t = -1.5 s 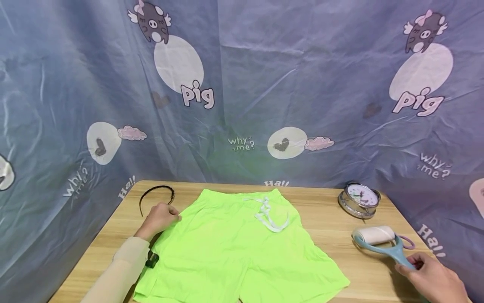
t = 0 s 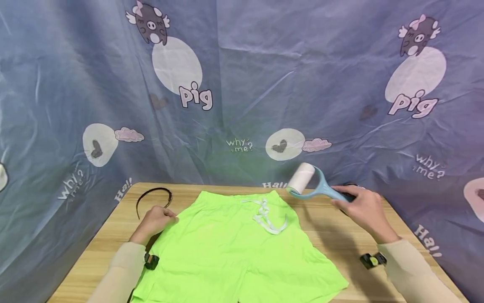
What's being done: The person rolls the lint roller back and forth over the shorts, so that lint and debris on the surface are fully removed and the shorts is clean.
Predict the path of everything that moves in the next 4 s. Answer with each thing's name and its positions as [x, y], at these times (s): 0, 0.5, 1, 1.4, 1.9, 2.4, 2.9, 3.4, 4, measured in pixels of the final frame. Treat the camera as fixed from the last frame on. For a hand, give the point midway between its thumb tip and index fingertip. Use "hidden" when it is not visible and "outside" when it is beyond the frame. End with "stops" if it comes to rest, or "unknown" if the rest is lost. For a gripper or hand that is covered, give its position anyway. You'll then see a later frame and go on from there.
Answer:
blue lint roller with white roll: [323, 189] [271, 170] [237, 170] [211, 183] [209, 191] [211, 197] [213, 198] [230, 198] [242, 197]
right hand: [338, 196] [287, 175] [249, 175] [225, 188] [220, 196] [221, 200] [224, 202] [241, 202] [255, 202]

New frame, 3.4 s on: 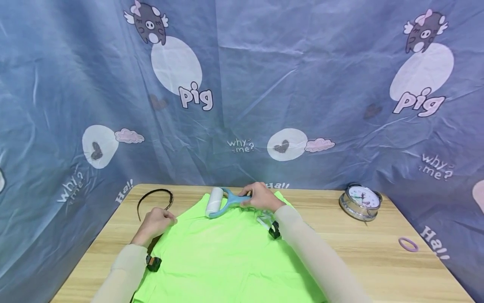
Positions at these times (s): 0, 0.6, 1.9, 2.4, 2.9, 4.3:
blue lint roller with white roll: [231, 199] [243, 198] [267, 201] [280, 202] [288, 201] [304, 204]
right hand: [243, 203] [256, 203] [280, 206] [295, 207] [303, 206] [320, 209]

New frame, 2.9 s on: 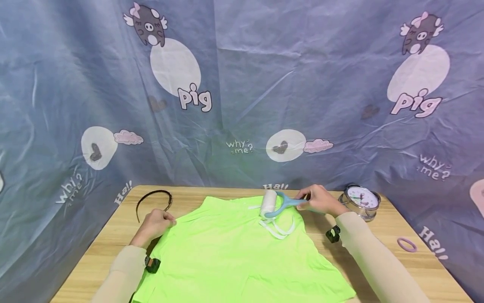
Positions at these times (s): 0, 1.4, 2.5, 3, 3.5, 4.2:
blue lint roller with white roll: [287, 202] [303, 204] [317, 205] [327, 208] [336, 212] [337, 213]
right hand: [301, 206] [319, 209] [335, 211] [344, 213] [354, 218] [354, 220]

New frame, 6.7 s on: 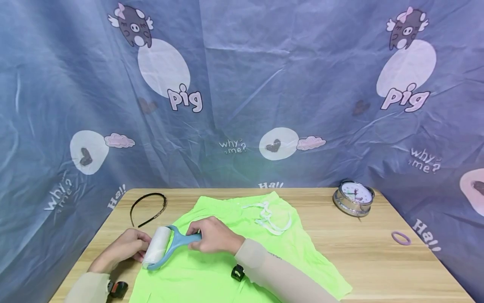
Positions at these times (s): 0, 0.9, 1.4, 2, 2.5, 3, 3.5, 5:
blue lint roller with white roll: [178, 241] [192, 239] [194, 241] [201, 241] [212, 240] [227, 240] [246, 240] [295, 246]
right hand: [190, 245] [205, 244] [210, 244] [217, 246] [228, 246] [243, 246] [263, 247] [314, 255]

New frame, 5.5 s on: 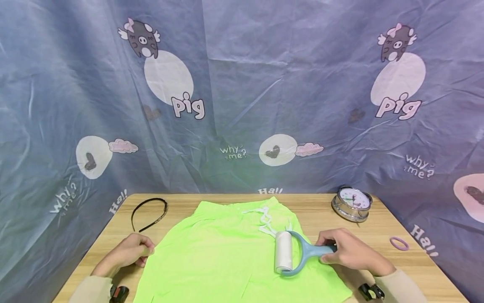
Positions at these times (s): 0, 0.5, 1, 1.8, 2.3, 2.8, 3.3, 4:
blue lint roller with white roll: [308, 251] [313, 250] [323, 252] [355, 257] [355, 256] [316, 218] [230, 225] [172, 275]
right hand: [326, 260] [333, 260] [345, 263] [379, 267] [379, 264] [330, 225] [244, 233] [186, 280]

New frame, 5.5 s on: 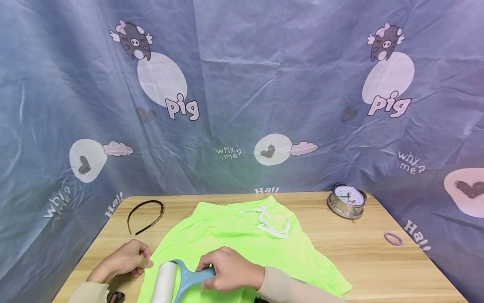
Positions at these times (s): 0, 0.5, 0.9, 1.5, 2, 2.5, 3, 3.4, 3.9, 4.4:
blue lint roller with white roll: [187, 279] [198, 279] [210, 278] [217, 277] [218, 278] [223, 277] [238, 280] [249, 283] [261, 284] [269, 283]
right hand: [203, 285] [214, 284] [226, 284] [232, 284] [234, 285] [239, 284] [255, 289] [267, 291] [280, 292] [288, 291]

